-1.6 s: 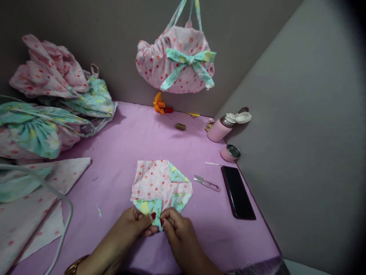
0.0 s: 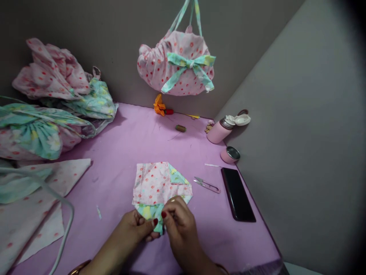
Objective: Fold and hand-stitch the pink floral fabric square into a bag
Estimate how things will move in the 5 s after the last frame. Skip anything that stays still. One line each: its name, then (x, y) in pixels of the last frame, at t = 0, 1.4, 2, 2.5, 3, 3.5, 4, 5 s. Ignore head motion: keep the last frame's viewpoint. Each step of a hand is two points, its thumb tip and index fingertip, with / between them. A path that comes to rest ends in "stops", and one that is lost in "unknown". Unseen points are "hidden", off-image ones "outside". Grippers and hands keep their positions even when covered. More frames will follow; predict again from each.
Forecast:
sewing needle with thread: (162, 213) (175, 202) (175, 202) (178, 194) (181, 186) (184, 178) (171, 182) (169, 210)
left hand: (165, 219)/(158, 228) (141, 172)/(139, 167) (153, 173)/(154, 170) (147, 181)/(143, 180) (150, 191)/(152, 171) (154, 188)/(163, 173) (160, 216)/(168, 216) (160, 227)/(165, 233)
right hand: (166, 209)/(163, 218) (190, 197)/(189, 199) (193, 195)/(190, 200) (190, 175)/(189, 177) (170, 190)/(169, 170) (187, 179)/(180, 174) (174, 180)/(173, 183) (178, 220)/(171, 219)

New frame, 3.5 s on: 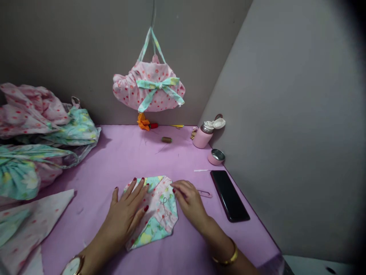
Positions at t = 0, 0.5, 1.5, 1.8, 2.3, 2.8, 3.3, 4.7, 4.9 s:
pink and mint floral fabric square: (153, 209) (147, 204) (147, 210) stops
sewing needle with thread: (171, 191) (159, 198) (160, 228) (165, 229) (165, 228) (161, 233) (161, 233) (158, 233) (155, 234)
left hand: (143, 207)/(150, 189) (150, 236)/(160, 235) (151, 249)/(158, 255) (156, 237)/(161, 234) (156, 230)/(156, 226) (153, 229)/(157, 227) (156, 229)/(157, 223) (156, 230)/(156, 220) (155, 229)/(157, 218)
right hand: (174, 191)/(167, 187) (162, 195)/(161, 198) (171, 237)/(164, 237) (171, 231)/(165, 233) (171, 229)/(166, 234) (169, 235)/(160, 238) (168, 235)/(164, 246) (163, 236)/(159, 238) (159, 236)/(156, 239)

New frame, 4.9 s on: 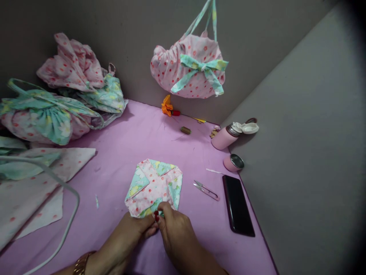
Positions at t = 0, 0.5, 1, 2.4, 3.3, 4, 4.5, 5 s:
sewing needle with thread: (158, 212) hidden hidden (158, 218) (157, 218) (157, 218) (151, 217) (171, 209)
left hand: (162, 208)/(164, 199) (162, 210)/(165, 201) (162, 211)/(162, 203) (155, 210)/(157, 211) (156, 211)/(160, 209) (157, 212)/(160, 205) (157, 215)/(161, 211) (157, 216)/(161, 210)
right hand: (161, 216)/(158, 217) (163, 221)/(157, 221) (162, 214)/(155, 220) (165, 222)/(155, 222) (163, 219)/(157, 225) (161, 219)/(157, 224) (154, 220)/(152, 220) unknown

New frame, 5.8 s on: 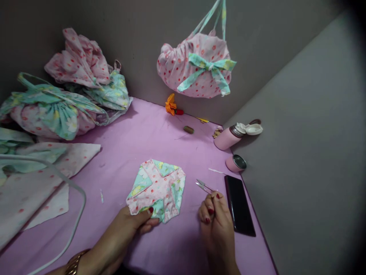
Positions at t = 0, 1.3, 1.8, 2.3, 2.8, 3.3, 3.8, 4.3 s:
sewing needle with thread: (209, 196) (156, 216) (155, 215) (156, 214) (155, 213) (150, 213) (171, 208) (208, 194)
left hand: (157, 206)/(159, 201) (156, 207)/(159, 210) (156, 206)/(160, 207) (155, 208)/(158, 212) (155, 210)/(156, 212) (156, 215)/(151, 222) (155, 213)/(157, 218) (153, 209)/(156, 208)
right hand: (214, 193)/(214, 199) (163, 219)/(155, 223) (161, 216)/(155, 223) (160, 215)/(155, 221) (160, 216)/(156, 219) (155, 218)/(151, 220) (176, 206)/(172, 212) (211, 193)/(210, 196)

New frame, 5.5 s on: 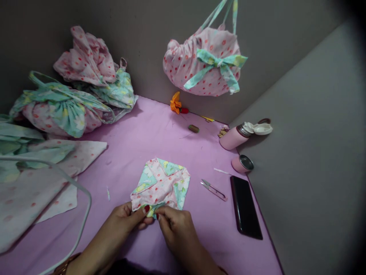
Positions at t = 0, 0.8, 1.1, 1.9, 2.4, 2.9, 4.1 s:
sewing needle with thread: (156, 212) (155, 211) (155, 211) (158, 215) (207, 193) (151, 213) (151, 211)
left hand: (154, 206)/(155, 215) (155, 207)/(156, 217) (157, 206)/(157, 216) (157, 210)/(156, 218) (153, 206)/(155, 205) (149, 204)/(150, 210) (150, 207)/(151, 213)
right hand: (161, 216)/(152, 218) (160, 215)/(154, 219) (161, 214)/(154, 214) (164, 212)/(158, 218) (206, 191)/(207, 194) (157, 216)/(149, 216) (157, 216)/(149, 220)

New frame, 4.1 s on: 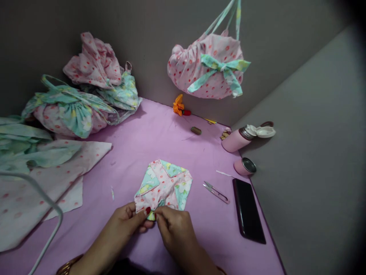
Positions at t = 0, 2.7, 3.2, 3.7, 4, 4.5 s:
sewing needle with thread: (154, 212) hidden (209, 197) (163, 208) (152, 211) (151, 210)

